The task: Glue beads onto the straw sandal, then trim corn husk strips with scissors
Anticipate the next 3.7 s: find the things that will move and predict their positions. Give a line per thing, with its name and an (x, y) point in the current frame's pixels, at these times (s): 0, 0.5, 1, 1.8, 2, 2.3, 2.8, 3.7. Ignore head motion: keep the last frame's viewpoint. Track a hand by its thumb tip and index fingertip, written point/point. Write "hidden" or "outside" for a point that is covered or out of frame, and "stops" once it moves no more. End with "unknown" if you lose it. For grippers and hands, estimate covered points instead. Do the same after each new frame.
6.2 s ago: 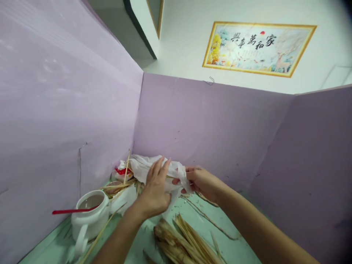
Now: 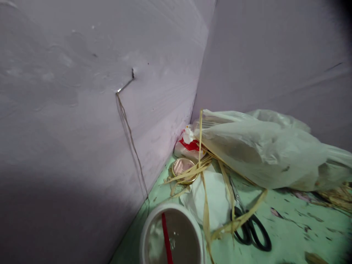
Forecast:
black-handled scissors: (245, 219) (245, 219) (245, 219) (245, 219) (256, 221) (255, 211) (244, 175) hidden

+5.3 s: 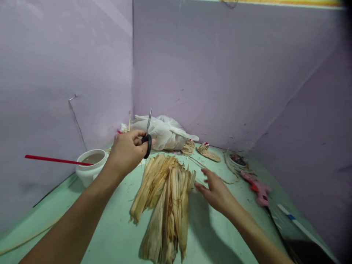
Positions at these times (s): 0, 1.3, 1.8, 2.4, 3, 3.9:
black-handled scissors: (147, 137) (149, 153) (184, 171) (186, 181) (192, 201) (194, 210)
pile of dried corn husks: (164, 202) (148, 181) stops
corn husk strip: hidden hidden hidden (201, 184) (229, 218) (233, 231)
corn husk strip: hidden hidden hidden (170, 215) (185, 223) (185, 223)
left hand: (152, 144)/(148, 138) (151, 155)/(146, 154) (187, 176)/(186, 174) (194, 187)/(188, 181) (201, 211)/(197, 207) (193, 218)/(196, 220)
right hand: (198, 181)/(200, 170) (178, 185)/(181, 192) (187, 186)/(189, 191) (201, 182)/(203, 182) (216, 185)/(210, 195) (211, 194)/(216, 213)

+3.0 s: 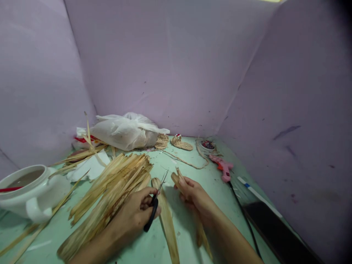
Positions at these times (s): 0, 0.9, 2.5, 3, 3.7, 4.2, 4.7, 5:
black-handled scissors: (156, 199) (158, 208) (160, 218) (159, 217) (158, 215) (156, 220) (156, 223) (146, 246)
corn husk strip: (191, 205) (192, 218) (172, 211) (175, 222) (181, 239) (177, 237) (177, 237) outside
left hand: (163, 207)/(162, 203) (156, 217)/(161, 218) (144, 234)/(159, 208) unknown
right hand: (179, 177)/(176, 187) (171, 188)/(180, 204) (167, 194)/(166, 208) unknown

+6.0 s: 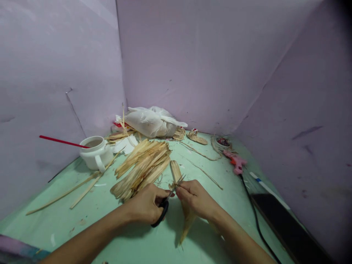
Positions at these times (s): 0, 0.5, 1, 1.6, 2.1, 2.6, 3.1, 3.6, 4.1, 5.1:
black-handled scissors: (167, 199) (152, 175) (157, 177) (165, 189) (164, 190) (164, 190) (164, 191) (163, 193) (143, 160) (154, 171)
corn husk strip: (189, 215) (197, 205) (199, 190) (205, 201) (198, 206) (197, 208) (195, 207) (194, 210) (196, 208) (193, 207)
corn husk strip: (179, 187) (179, 187) (192, 191) (198, 190) hidden hidden hidden hidden hidden hidden
left hand: (165, 212)/(166, 215) (161, 179)/(160, 169) (163, 181)/(163, 176) (166, 199)/(165, 200) (163, 200)/(167, 200) (161, 199)/(161, 201) (167, 200)/(167, 206) (163, 203)/(166, 206) (145, 168)/(147, 160) (154, 180)/(157, 167)
right hand: (178, 190)/(186, 199) (183, 181)/(190, 187) (179, 168)/(183, 171) (189, 171)/(185, 175) (176, 182)/(181, 193) (177, 181)/(180, 192) (178, 181)/(183, 193) (177, 185)/(183, 195) (179, 178)/(192, 185) (183, 172)/(180, 174)

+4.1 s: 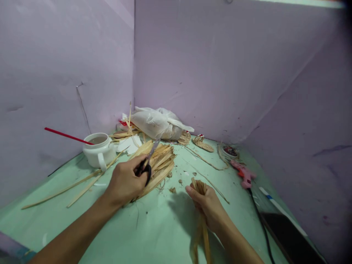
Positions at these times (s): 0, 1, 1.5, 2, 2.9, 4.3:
black-handled scissors: (147, 163) (159, 176) (167, 191) (166, 193) (164, 197) (158, 180)
corn husk strip: (202, 224) (197, 221) (202, 222) (207, 228) (207, 230) hidden
wide corn husk strip: hidden (169, 168) (187, 205) (202, 200) (197, 204) hidden
left hand: (149, 172)/(151, 163) (157, 186)/(162, 172) (172, 204)/(173, 190) unknown
right hand: (185, 186)/(197, 196) (189, 180)/(185, 182) (186, 184)/(194, 190) (193, 187)/(198, 195) (188, 194)/(201, 205) unknown

